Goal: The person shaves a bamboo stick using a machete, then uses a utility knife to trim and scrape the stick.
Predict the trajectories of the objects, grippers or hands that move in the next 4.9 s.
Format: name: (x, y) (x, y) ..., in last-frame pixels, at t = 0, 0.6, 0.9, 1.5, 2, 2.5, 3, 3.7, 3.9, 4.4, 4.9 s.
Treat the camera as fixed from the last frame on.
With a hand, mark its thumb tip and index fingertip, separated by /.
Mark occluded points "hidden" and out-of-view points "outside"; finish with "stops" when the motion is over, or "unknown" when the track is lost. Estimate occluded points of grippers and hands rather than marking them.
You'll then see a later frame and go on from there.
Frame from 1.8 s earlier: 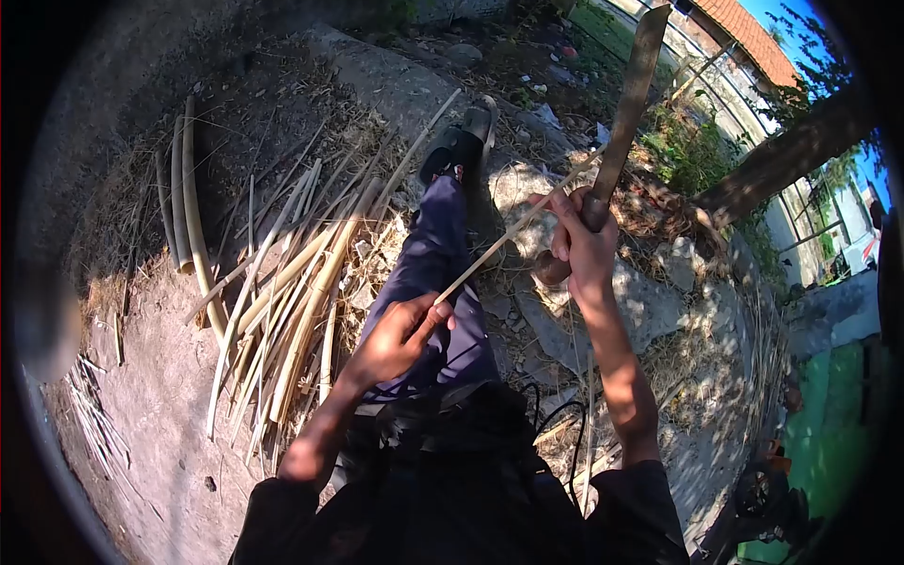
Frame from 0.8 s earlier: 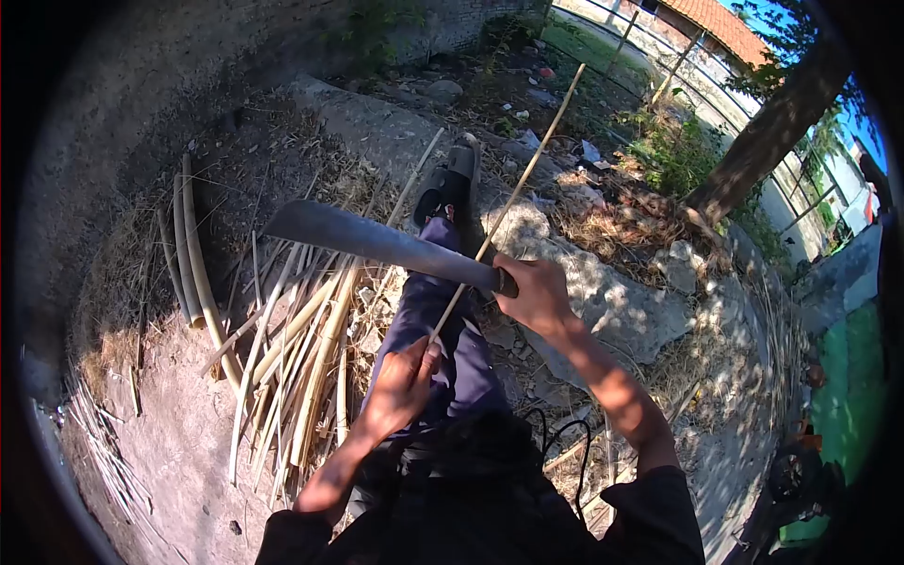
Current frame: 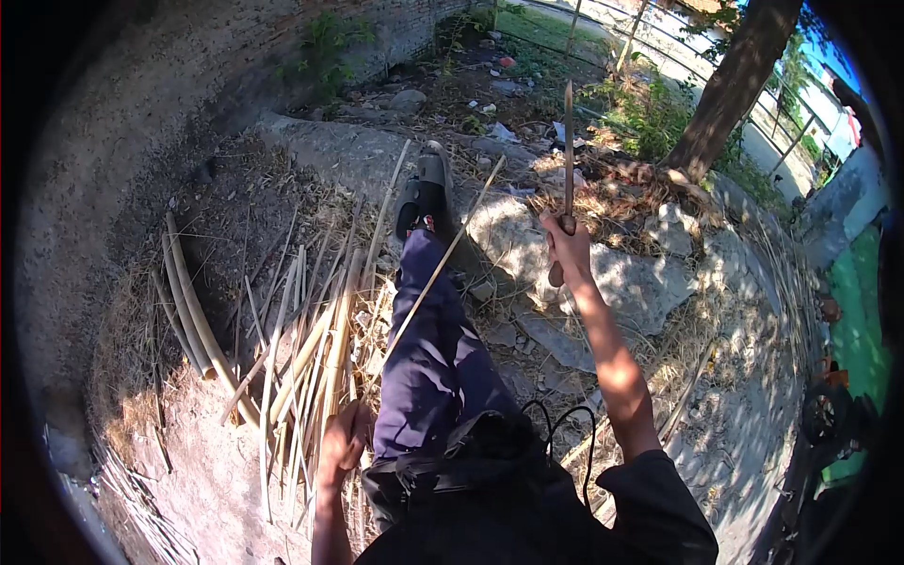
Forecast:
thin bamboo stick: (420, 299) (509, 259) (503, 257) (553, 279) (505, 241) (523, 263) (505, 262) (502, 234) (503, 233) (504, 246) (484, 249)
machete with wooden handle: (568, 184) (645, 201) (641, 193) (658, 223) (669, 173) (514, 158) (605, 150) (418, 253) (430, 234) (406, 292) (405, 273)
left hand: (366, 409)/(364, 420) (376, 335)/(374, 345) (368, 339)/(365, 332) (497, 356)/(497, 350) (460, 312)/(459, 315) (490, 308)/(484, 303) (451, 330)/(452, 352) (465, 314)/(474, 337) (462, 310)/(472, 341) (462, 330)/(469, 329) (446, 329)/(449, 331)
right hand: (542, 219)/(549, 233) (597, 216)/(608, 226) (595, 213)/(608, 225) (620, 207)/(633, 223) (609, 215)/(618, 231) (511, 260)/(531, 270) (546, 211)/(564, 229) (506, 298)/(505, 279) (511, 294)/(515, 275) (487, 321)/(488, 301) (487, 303)/(481, 282)

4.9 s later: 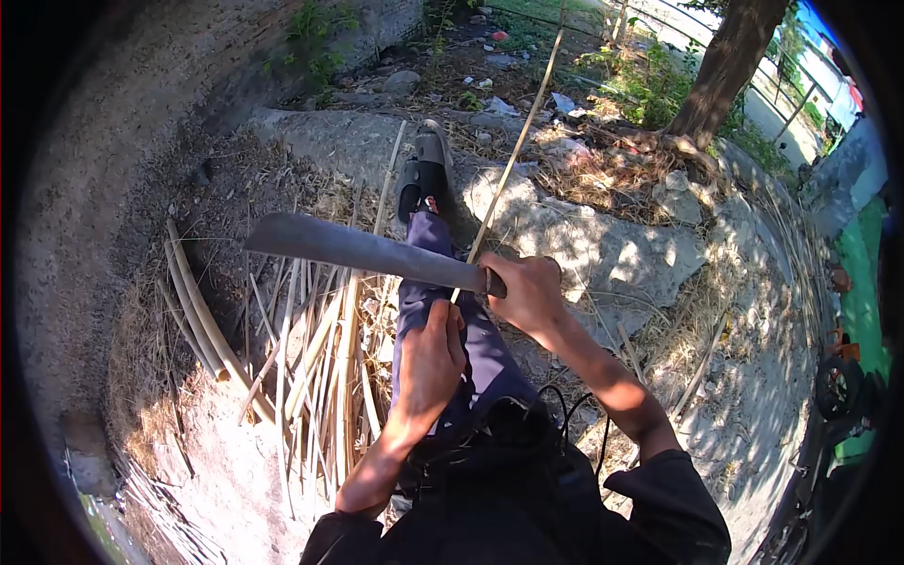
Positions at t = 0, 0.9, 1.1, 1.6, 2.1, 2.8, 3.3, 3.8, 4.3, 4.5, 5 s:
thin bamboo stick: (484, 230) (422, 276) (421, 276) (426, 285) (428, 279) (443, 261) (436, 282) (427, 287) (429, 282) (422, 284) (419, 291)
machete with wooden handle: (403, 261) (501, 149) (503, 149) (514, 155) (524, 150) (372, 284) (385, 249) (375, 273) (367, 283) (373, 240) (357, 303)
left hand: (449, 318)/(453, 320) (386, 394)/(389, 402) (388, 390)/(389, 396) (394, 400)/(382, 380) (409, 330)/(431, 344) (427, 317)/(434, 342) (416, 338)/(416, 369) (410, 346)/(408, 375) (413, 351)/(408, 382) (401, 355)/(401, 385) (403, 363)/(401, 390)
right hand: (493, 287)/(484, 265) (471, 193)/(491, 208) (461, 188)/(482, 195) (466, 203)/(490, 203) (470, 208)/(499, 207) (462, 300)/(451, 279) (464, 281)/(459, 267) (461, 286)/(452, 269) (456, 292)/(446, 275) (454, 274)/(447, 255) (445, 299)/(434, 285)

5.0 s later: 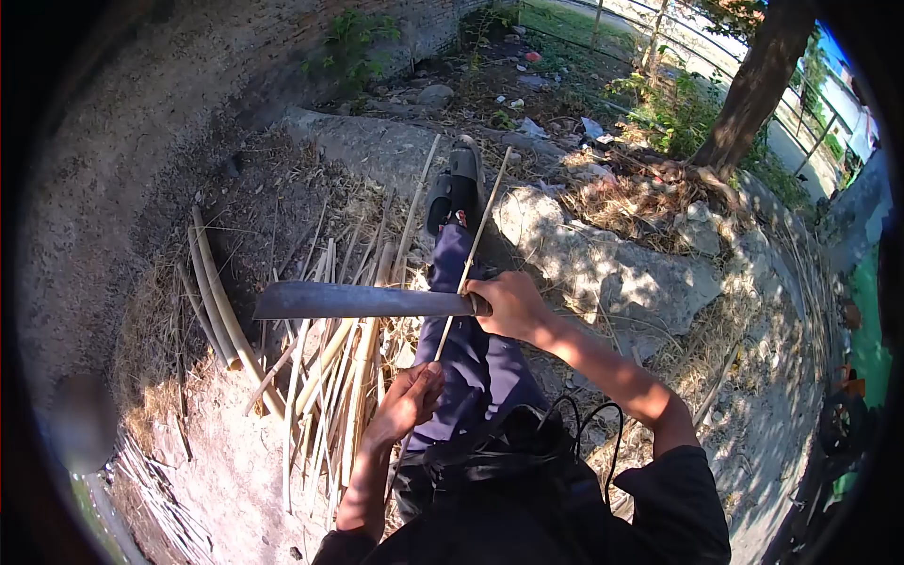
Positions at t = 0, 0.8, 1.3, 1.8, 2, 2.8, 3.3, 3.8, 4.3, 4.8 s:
thin bamboo stick: (456, 297) (440, 316) (438, 328) (446, 314) (459, 310) (462, 319) (451, 322) (457, 333) (352, 355) (431, 367)
machete with wooden handle: (393, 304) (469, 185) (496, 199) (487, 201) (432, 238) (403, 307) (428, 263) (405, 310) (569, 250) (614, 303)
left hand: (435, 364)/(430, 389) (425, 371)/(422, 383) (431, 369)/(418, 368) (447, 332)/(448, 345) (453, 327)/(463, 350) (448, 345)/(441, 370) (435, 351)/(426, 377) (437, 363)/(427, 385) (352, 383)/(357, 392) (493, 351)/(484, 354)
right hand: (478, 307)/(468, 293) (470, 260)/(494, 266) (471, 262)/(496, 261) (474, 272)/(497, 280) (485, 300)/(493, 294) (478, 320)/(476, 312) (495, 291)/(489, 280) (487, 313)/(479, 303) (562, 281)/(575, 293) (582, 340)/(588, 350)

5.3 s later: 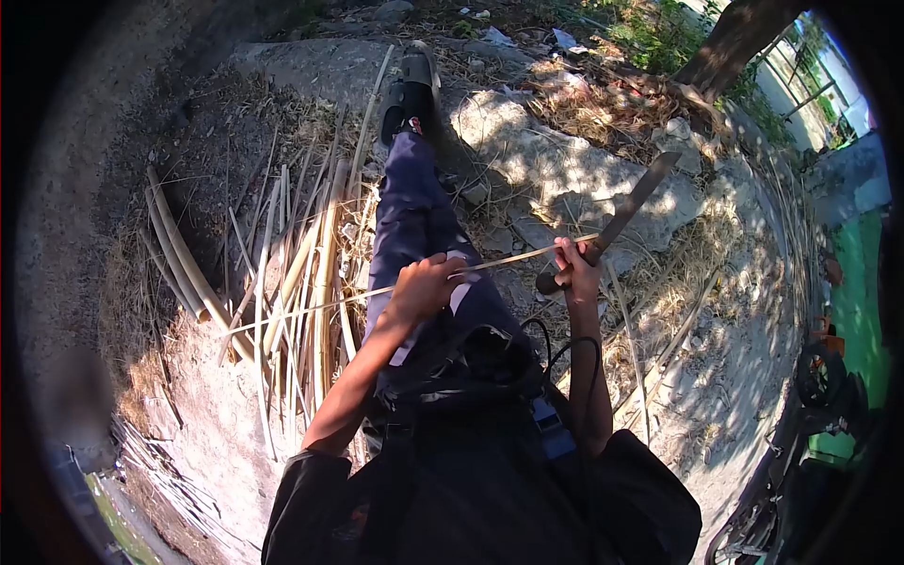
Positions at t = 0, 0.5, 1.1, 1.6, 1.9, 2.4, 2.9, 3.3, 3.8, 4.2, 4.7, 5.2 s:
thin bamboo stick: (412, 284) (415, 278) (446, 277) (448, 279) (449, 280) (430, 264) (463, 289) (454, 287) (456, 293) (452, 293) (425, 286) (459, 245)
machete with wooden handle: (619, 222) (610, 197) (604, 169) (611, 159) (610, 157) (576, 189) (511, 217) (526, 214) (531, 202) (545, 202) (594, 223) (612, 135)
left hand: (464, 278)/(461, 267) (435, 292)/(428, 273) (443, 285)/(439, 294) (442, 292)/(438, 299) (442, 287)/(443, 305) (462, 239)/(456, 250) (507, 267)/(501, 271) (504, 271)/(498, 271) (505, 268)/(498, 269) (500, 267)/(493, 270) (456, 266)/(452, 276) (464, 247)/(463, 262)
right hand: (566, 240)/(576, 247) (566, 223)/(573, 226) (564, 204)/(577, 204) (565, 197)/(581, 198) (563, 191)/(581, 192) (562, 218)/(578, 232) (525, 271)/(534, 275) (538, 266)/(544, 268) (537, 253)/(544, 257) (545, 248)/(552, 256) (578, 248)/(582, 257) (580, 178)/(570, 180)

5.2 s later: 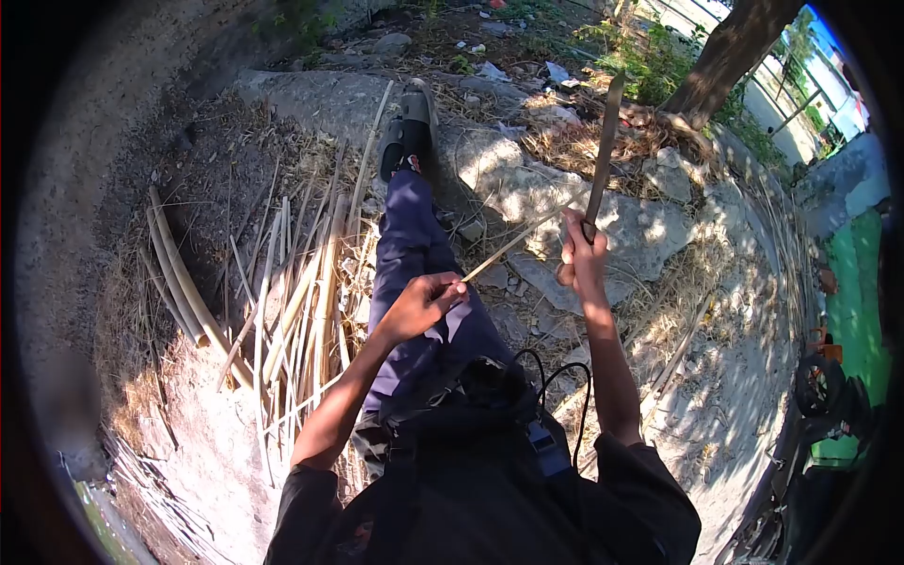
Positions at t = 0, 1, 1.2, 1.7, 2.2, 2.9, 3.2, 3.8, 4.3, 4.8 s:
thin bamboo stick: (458, 284) (427, 299) (427, 296) (433, 300) (393, 272) (439, 201) (474, 232) (459, 249) (428, 245) (404, 249)
machete with wooden handle: (600, 177) (645, 163) (650, 163) (651, 177) (629, 210) (576, 331) (552, 336) stops
blue utility knife: hidden hidden hidden hidden hidden (527, 385) (526, 368) (522, 320) (512, 231) (436, 283)
left hand: (462, 287)/(462, 300) (371, 326)/(368, 303) (372, 334)/(370, 317) (382, 338)/(372, 332) (363, 302)/(358, 304) (385, 256)/(383, 266) (425, 281)/(425, 280) (432, 273)/(447, 283) (411, 290)/(427, 294) (393, 318)/(418, 324)
right hand: (570, 218)/(562, 220) (608, 186)/(602, 178) (615, 186)/(607, 178) (619, 190)/(614, 179) (601, 223)/(593, 230) (565, 376)/(578, 367) (526, 380)/(533, 371) (567, 379)/(570, 381) (512, 248)/(512, 237) (427, 298)/(432, 274)

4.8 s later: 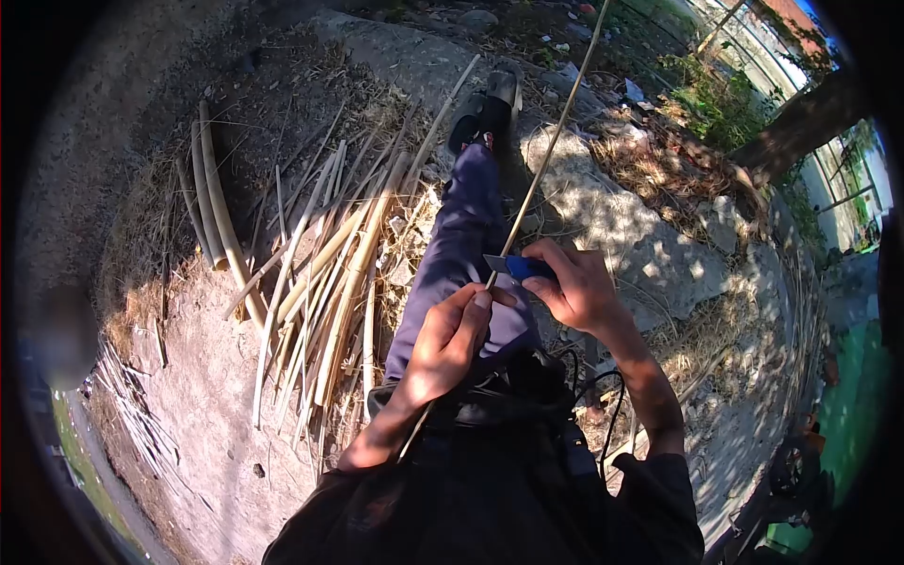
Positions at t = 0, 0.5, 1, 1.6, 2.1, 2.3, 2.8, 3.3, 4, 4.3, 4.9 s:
thin bamboo stick: (516, 226) (515, 228) (501, 217) (474, 214) (465, 223) (476, 229) (485, 234) (462, 219) (503, 215) (530, 227) (532, 193)
blue utility knife: (525, 268) (515, 277) (502, 264) (515, 193) (510, 182) (519, 190) (528, 193) (528, 116) (571, 180) (602, 195) (570, 202)
left hand: (486, 295)/(509, 306) (486, 307)/(485, 309) (473, 296)/(473, 289) (443, 299)/(444, 278) (435, 302)/(437, 304) (447, 298)/(441, 308) (448, 302)/(444, 329) (417, 312)/(416, 340) (448, 293)/(439, 314) (473, 303)/(463, 309) (488, 248)/(489, 245)
right hand: (520, 282)/(530, 259) (509, 294)/(532, 267) (499, 279)/(523, 248) (509, 204)/(535, 196) (507, 195)/(525, 181) (519, 203)/(531, 187) (523, 203)/(539, 184) (523, 127)/(543, 126) (548, 172)/(563, 182) (573, 177)/(599, 191) (574, 184)/(559, 186)

